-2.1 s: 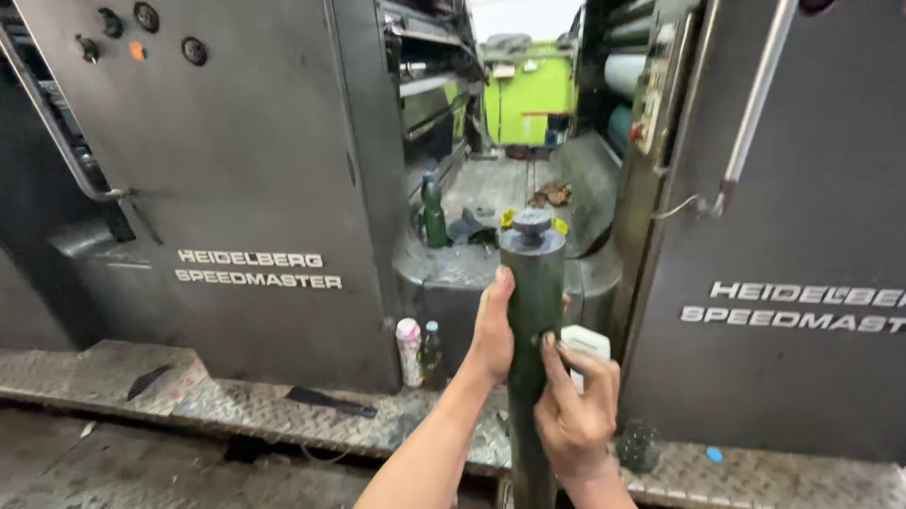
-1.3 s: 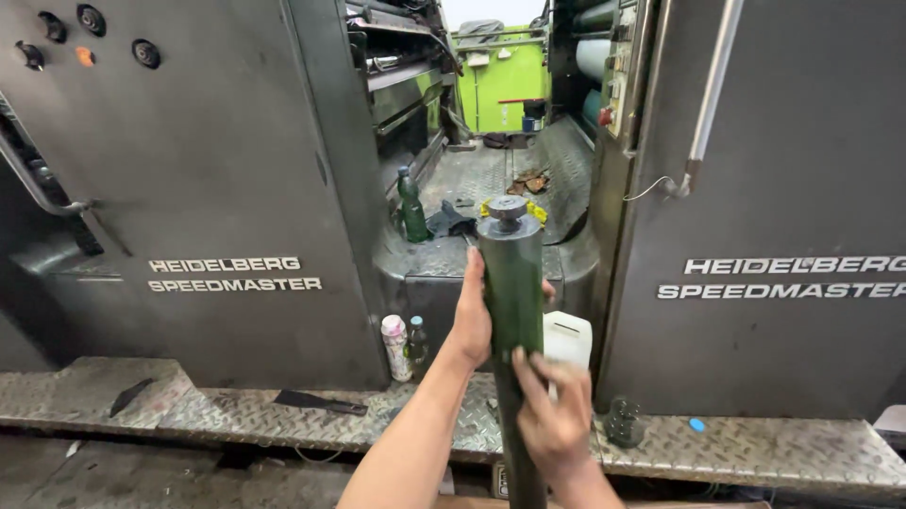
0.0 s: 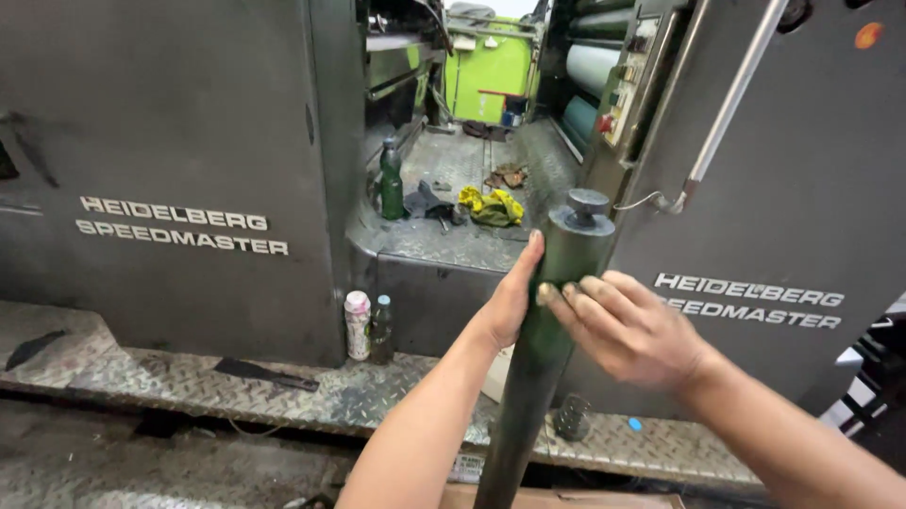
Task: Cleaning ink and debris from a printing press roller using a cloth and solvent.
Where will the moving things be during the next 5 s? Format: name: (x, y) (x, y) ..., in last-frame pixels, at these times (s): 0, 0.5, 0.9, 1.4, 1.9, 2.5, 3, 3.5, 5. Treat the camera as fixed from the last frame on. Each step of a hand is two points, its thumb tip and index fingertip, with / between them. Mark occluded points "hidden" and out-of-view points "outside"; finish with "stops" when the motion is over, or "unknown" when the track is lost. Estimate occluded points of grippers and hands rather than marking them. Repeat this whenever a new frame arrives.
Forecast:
long dark green printing roller: (539, 356) (537, 358) (536, 353) (530, 353) (534, 367) (528, 368) (516, 358) (519, 349) (523, 361)
small dark scrubbing cloth: hidden hidden hidden hidden hidden (530, 394) (548, 301) (579, 292) hidden
left hand: (534, 239)/(578, 244) (532, 244)/(591, 273) (529, 244)/(573, 259) (533, 231)/(571, 250) (526, 255)/(570, 285) (518, 242)/(577, 266) (510, 231)/(558, 254) (477, 231)/(550, 263) (496, 231)/(539, 254)
right hand: (574, 315)/(547, 289) (574, 388)/(533, 369) (582, 341)/(551, 325) (574, 355)/(542, 334) (578, 359)/(558, 346) (554, 422)/(535, 409) (555, 324)/(533, 297) (577, 318)/(565, 289) (583, 296)/(562, 270)

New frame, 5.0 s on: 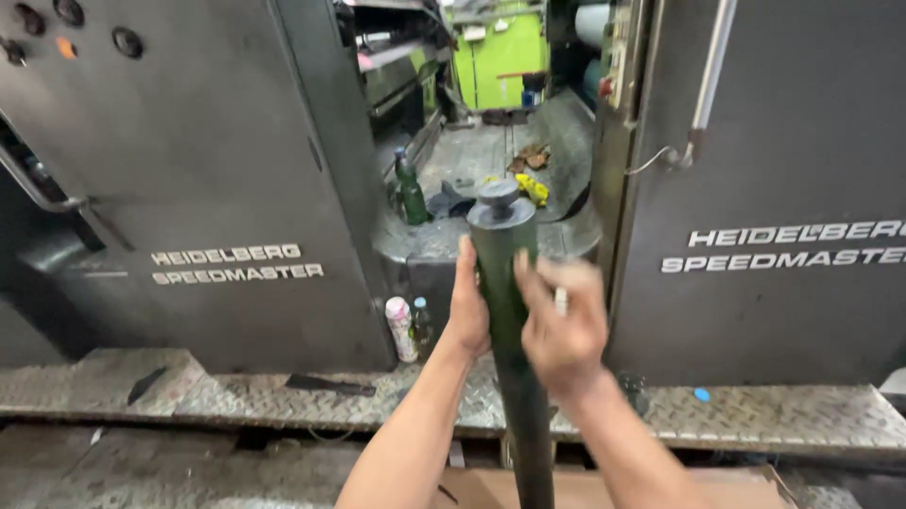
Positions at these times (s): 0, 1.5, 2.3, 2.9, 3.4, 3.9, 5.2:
long dark green printing roller: (514, 353) (512, 303) (530, 258) (537, 310) (530, 335) stops
small dark scrubbing cloth: hidden (641, 372) (634, 401) (609, 291) (544, 275) hidden hidden
left hand: (463, 230)/(519, 242) (445, 223)/(512, 223) (483, 221)/(523, 201) (469, 208)/(549, 227) (469, 209)/(549, 232) (470, 196)/(527, 219) (475, 195)/(532, 217)
right hand: (538, 284)/(514, 262) (646, 379)/(642, 375) (658, 409)/(657, 414) (612, 307)/(616, 285) (560, 289)/(529, 279) (543, 251)/(509, 233) (536, 263)/(509, 254)

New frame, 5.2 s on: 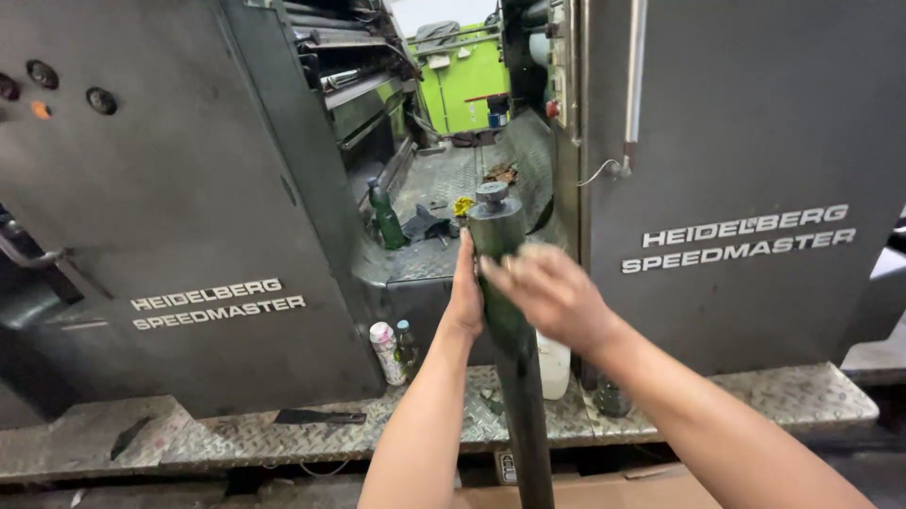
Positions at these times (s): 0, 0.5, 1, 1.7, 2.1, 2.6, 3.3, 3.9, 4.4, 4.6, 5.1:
long dark green printing roller: (514, 346) (513, 337) (517, 350) (513, 348) (511, 351) (511, 346) (496, 339) (501, 352) (504, 362) (487, 346) (483, 351)
small dark scrubbing cloth: hidden hidden hidden hidden hidden hidden hidden hidden (516, 242) (509, 310) (488, 271)
left hand: (459, 219)/(512, 235) (461, 224)/(522, 243) (471, 228)/(518, 239) (476, 229)/(526, 242) (475, 232)/(522, 250) (471, 231)/(517, 245) (449, 236)/(509, 242) (450, 236)/(509, 248) (443, 242)/(499, 248) (421, 246)/(490, 254) (424, 244)/(470, 247)
right hand: (512, 274)/(489, 268) (503, 351)/(498, 345) (513, 304)/(503, 299) (509, 324)/(493, 308) (503, 283)/(485, 270) (496, 312)/(486, 303) (501, 360)/(478, 345) (497, 302)/(477, 303) (523, 267)/(507, 242) (509, 342)/(500, 308) (474, 298)/(478, 272)

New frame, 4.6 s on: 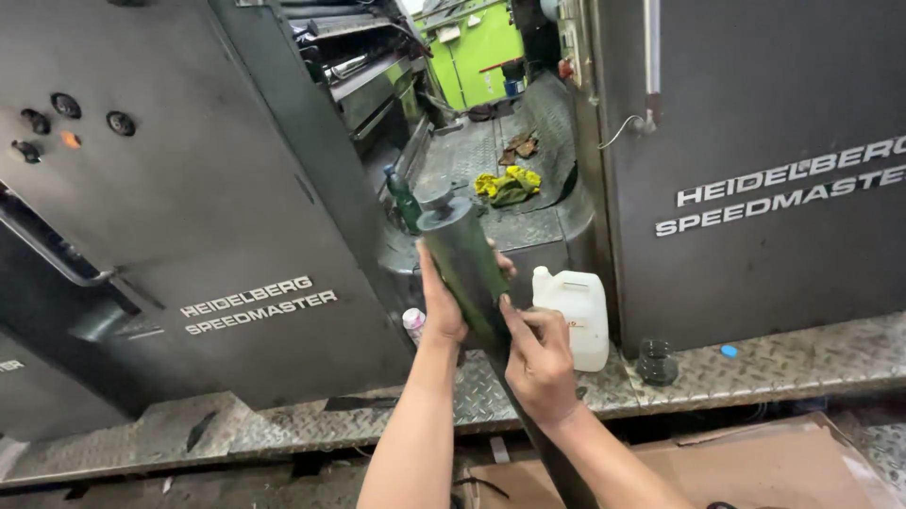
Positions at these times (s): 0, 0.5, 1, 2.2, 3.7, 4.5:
small dark scrubbing cloth: (510, 303) (481, 266) hidden hidden (512, 327) (525, 342)
left hand: (416, 245)/(488, 245) (421, 242)/(470, 237) (416, 240)/(468, 238) (418, 251)/(467, 244) (414, 248)/(487, 248) (419, 252)/(492, 256)
right hand: (514, 334)/(499, 302) (470, 295)/(470, 269) (464, 293)/(460, 266) (472, 300)/(461, 275) (514, 376)/(500, 342) (526, 394)/(517, 355)

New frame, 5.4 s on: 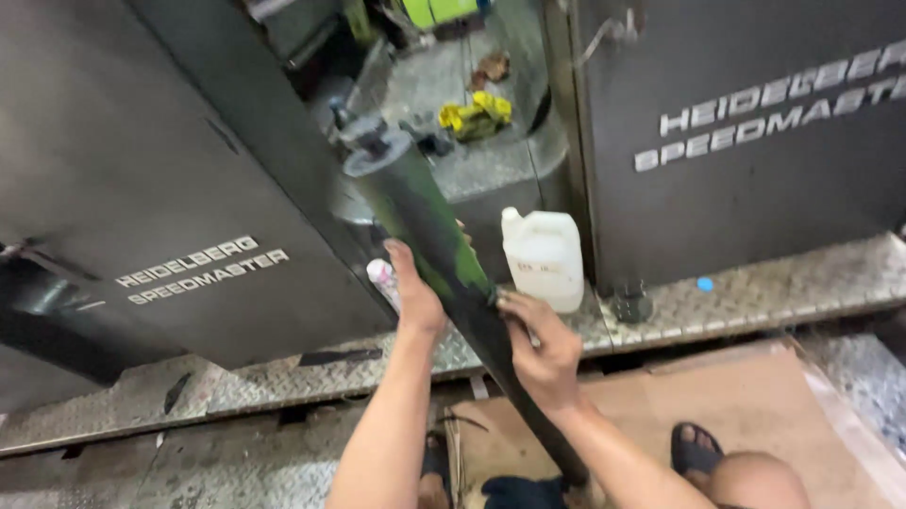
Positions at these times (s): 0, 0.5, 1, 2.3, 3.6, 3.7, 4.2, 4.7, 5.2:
long dark green printing roller: (464, 297) (476, 288) (487, 282) (449, 249) (453, 253) (454, 272) (454, 277) stops
small dark scrubbing cloth: (497, 298) (564, 315) (584, 316) (638, 283) (598, 262) (566, 247) (447, 188) (440, 217) (467, 283)
left hand: (385, 240)/(451, 224) (392, 241)/(471, 224) (402, 246)/(476, 224) (391, 252)/(450, 214) (386, 233)/(446, 201) (382, 233)/(453, 211) (394, 218)/(444, 202) (391, 217)/(442, 210) (384, 225)/(449, 220)
right hand: (509, 313)/(494, 305) (572, 316)/(579, 283) (583, 326)/(585, 309) (653, 286)/(635, 284) (609, 270)/(607, 256) (570, 263)/(576, 232) (466, 208)/(436, 194) (457, 227)/(421, 220) (480, 320)/(457, 293)

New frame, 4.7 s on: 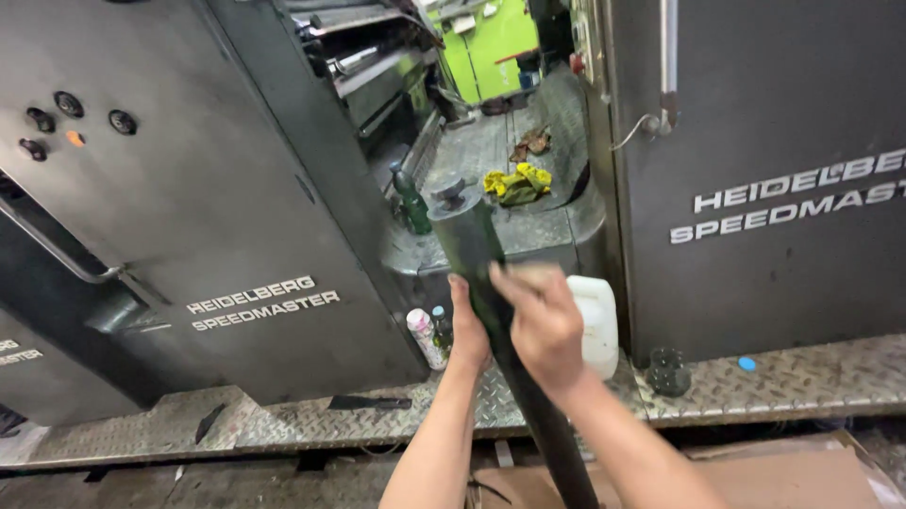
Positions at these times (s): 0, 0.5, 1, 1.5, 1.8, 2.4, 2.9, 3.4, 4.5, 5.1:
long dark green printing roller: (498, 332) (500, 332) (505, 341) (507, 346) (505, 351) (503, 355) (494, 350) (497, 346) (511, 353) (504, 347)
small dark scrubbing cloth: (500, 269) (516, 328) (516, 322) (514, 298) (501, 308) (507, 301) (496, 306) (503, 336) (470, 242) (489, 318)
left hand: (448, 271)/(491, 267) (442, 277)/(498, 275) (457, 271)/(501, 273) (454, 274)/(495, 270) (448, 275)/(491, 269) (442, 289)/(482, 282) (432, 285)/(495, 281) (436, 284)/(504, 283) (443, 274)/(494, 271) (457, 282)/(499, 269)
right hand: (513, 277)/(484, 270) (527, 362)/(509, 336) (535, 338)/(504, 326) (533, 316)/(502, 302) (520, 312)/(493, 309) (523, 317)/(498, 306) (503, 314)/(484, 310) (516, 345)/(492, 342) (483, 252)/(455, 249) (505, 319)/(476, 321)

